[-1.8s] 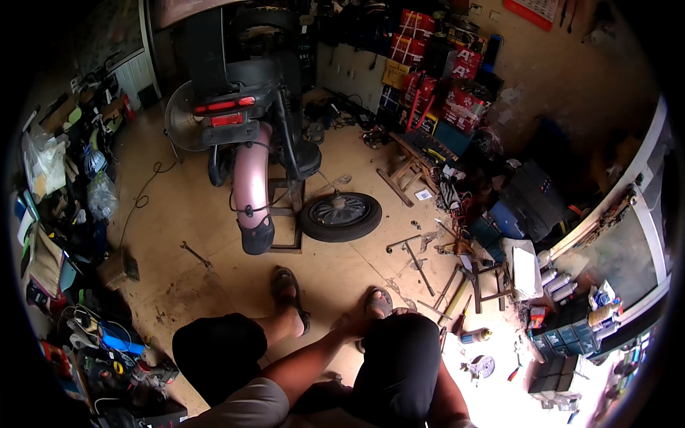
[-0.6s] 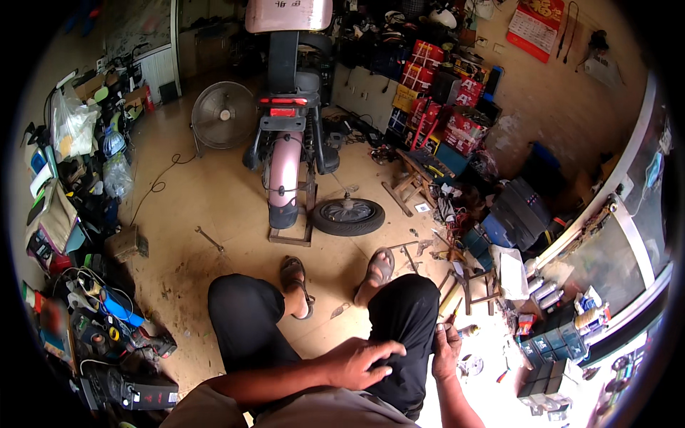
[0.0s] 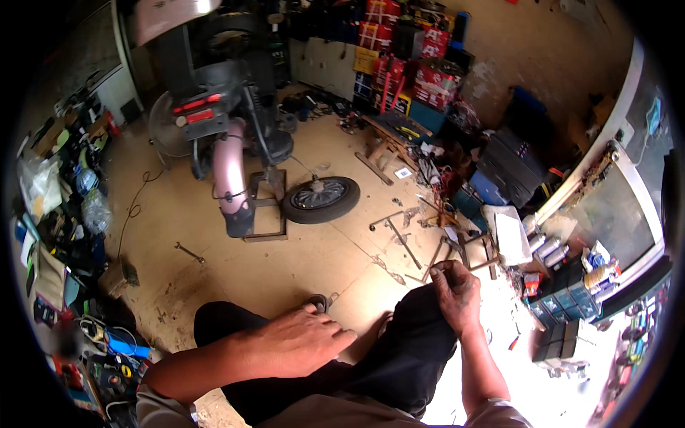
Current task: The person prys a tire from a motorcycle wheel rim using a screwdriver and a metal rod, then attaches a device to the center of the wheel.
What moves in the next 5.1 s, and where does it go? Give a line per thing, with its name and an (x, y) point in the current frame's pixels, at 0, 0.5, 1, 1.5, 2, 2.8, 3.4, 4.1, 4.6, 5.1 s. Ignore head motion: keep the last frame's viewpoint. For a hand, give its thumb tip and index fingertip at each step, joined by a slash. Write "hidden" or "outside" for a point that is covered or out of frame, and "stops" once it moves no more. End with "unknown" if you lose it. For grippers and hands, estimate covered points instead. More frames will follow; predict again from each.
tire inflator with digital gauge and hose: hidden outside outside outside outside (589, 365) (364, 263) (329, 260) (341, 272) (310, 260)
left hand: (332, 355)/(338, 339) (364, 322)/(372, 310) (399, 337)/(415, 330) (312, 278)/(320, 262) (339, 297)/(340, 281) (392, 303)/(409, 281) (292, 263)/(294, 254) (275, 214)/(284, 217) (317, 228)/(321, 232) (299, 213)/(293, 205)
right hand: (436, 269)/(437, 270) (451, 288)/(459, 286) (475, 397)/(471, 397) outside outside unknown

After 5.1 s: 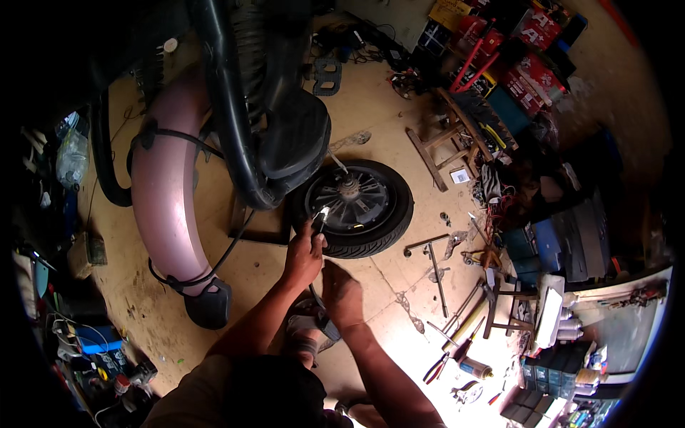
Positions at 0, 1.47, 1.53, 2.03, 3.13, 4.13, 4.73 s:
left hand: (324, 236)/(318, 217) (341, 235)/(339, 228) (342, 235)/(340, 229) (344, 234)/(342, 231) (338, 239)/(357, 222) stops
right hand: (330, 270)/(331, 263) (355, 258)/(367, 223) (355, 258)/(367, 223) (353, 254)/(364, 224) (345, 353)/(359, 332) (323, 358)/(338, 339) (333, 345)/(339, 346)

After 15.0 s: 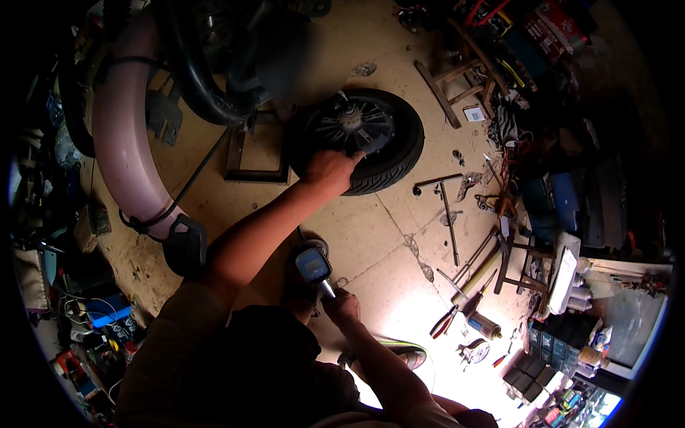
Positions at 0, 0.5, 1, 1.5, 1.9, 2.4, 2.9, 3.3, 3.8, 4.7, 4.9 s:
left hand: (342, 171)/(361, 153) (344, 168)/(360, 155) (357, 163)/(361, 157) (359, 161)/(358, 159) (358, 160)/(358, 159) (359, 161)/(358, 160) (347, 168)/(364, 153) (354, 163)/(361, 155) (343, 170)/(361, 154) stops

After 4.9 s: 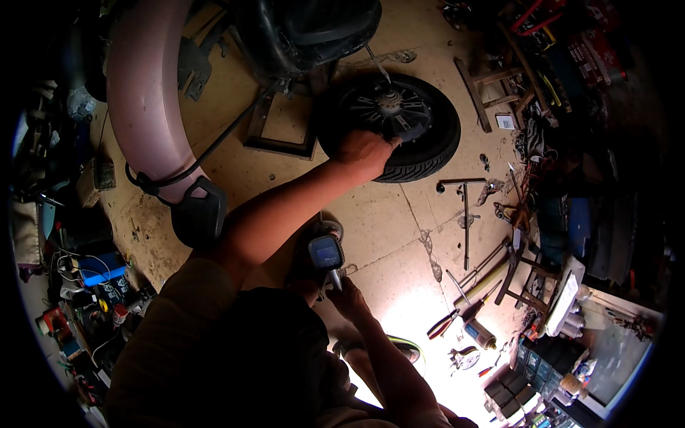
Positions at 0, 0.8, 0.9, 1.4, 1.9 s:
tire inflator with digital gauge and hose: (325, 253) (325, 253) (327, 253) (319, 253) (436, 322)
left hand: (376, 153)/(396, 140) (373, 154)/(382, 135) (374, 154)/(383, 137) (374, 149)/(369, 141) (349, 212)/(355, 194)
right hand: (328, 290)/(338, 283) (329, 291)/(337, 282) (329, 291)/(338, 282) (324, 291)/(334, 281) (445, 349)/(447, 338)

